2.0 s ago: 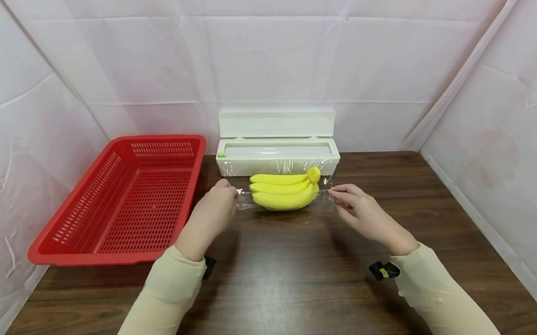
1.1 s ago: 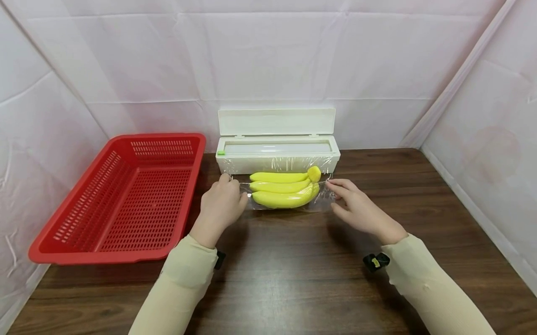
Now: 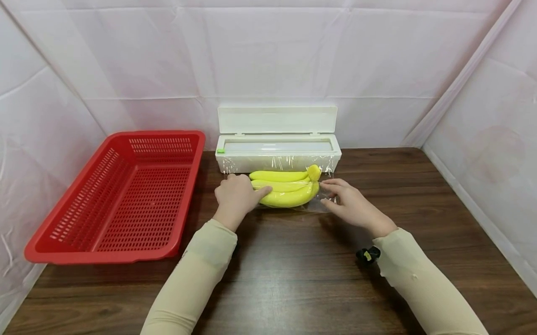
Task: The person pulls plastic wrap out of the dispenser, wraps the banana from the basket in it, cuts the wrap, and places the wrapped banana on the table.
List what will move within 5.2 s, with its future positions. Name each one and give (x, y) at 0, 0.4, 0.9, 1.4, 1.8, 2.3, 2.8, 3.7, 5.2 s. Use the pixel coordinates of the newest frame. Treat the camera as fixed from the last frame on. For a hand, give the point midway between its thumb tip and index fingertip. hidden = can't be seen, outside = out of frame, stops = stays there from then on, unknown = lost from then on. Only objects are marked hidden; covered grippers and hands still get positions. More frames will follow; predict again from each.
left hand: (261, 191) (262, 189) (261, 186) (259, 183) (259, 182) (268, 183) (279, 189) (285, 204) (282, 192)
right hand: (321, 191) (320, 188) (321, 185) (316, 184) (315, 184) (316, 183) (317, 179) (297, 199) (292, 194)

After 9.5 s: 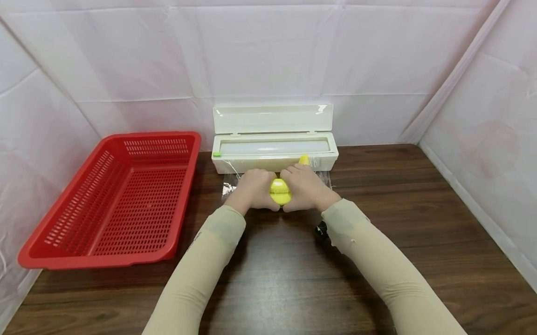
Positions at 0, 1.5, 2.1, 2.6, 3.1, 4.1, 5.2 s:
left hand: (276, 195) (276, 202) (279, 198) (284, 192) (280, 195) (277, 184) (280, 184)
right hand: (286, 194) (290, 201) (290, 202) (288, 198) (286, 195) (283, 185) (288, 183)

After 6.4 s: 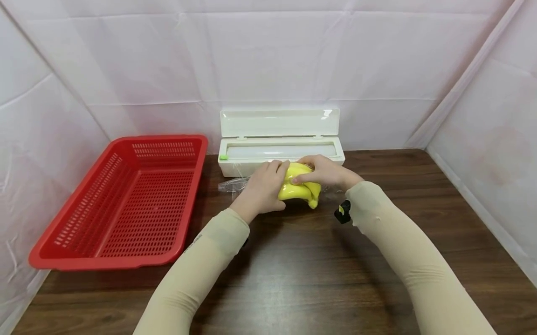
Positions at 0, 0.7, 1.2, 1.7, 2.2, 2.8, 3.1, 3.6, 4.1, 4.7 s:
yellow banana bunch: (289, 183) (290, 181) (289, 180) (288, 178) (287, 179) (287, 181) (286, 183) (286, 188) (286, 193) (287, 197)
left hand: (287, 181) (288, 177) (287, 179) (284, 175) (283, 176) (283, 186) (283, 188) (282, 192) (282, 196) (281, 199)
right hand: (294, 175) (294, 180) (292, 179) (292, 176) (291, 176) (290, 179) (291, 182) (290, 185) (290, 189) (290, 191)

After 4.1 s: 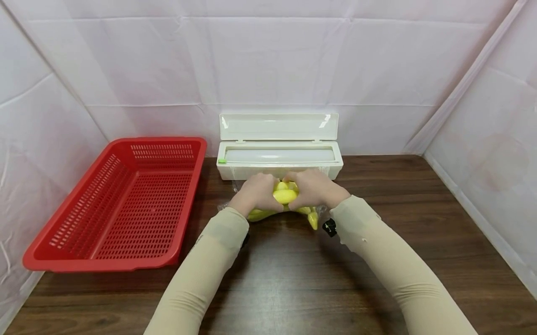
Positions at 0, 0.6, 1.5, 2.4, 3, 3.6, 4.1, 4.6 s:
left hand: (280, 200) (279, 203) (282, 206) (283, 195) (284, 197) (288, 198) (282, 183) (275, 180)
right hand: (288, 192) (288, 195) (289, 196) (290, 196) (292, 193) (291, 190) (292, 186) (296, 181)

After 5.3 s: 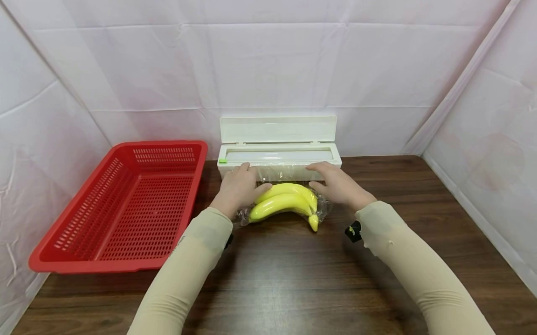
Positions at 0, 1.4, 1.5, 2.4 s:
left hand: (265, 180) (248, 168) (247, 168) (231, 167)
right hand: (309, 175) (327, 161) stops

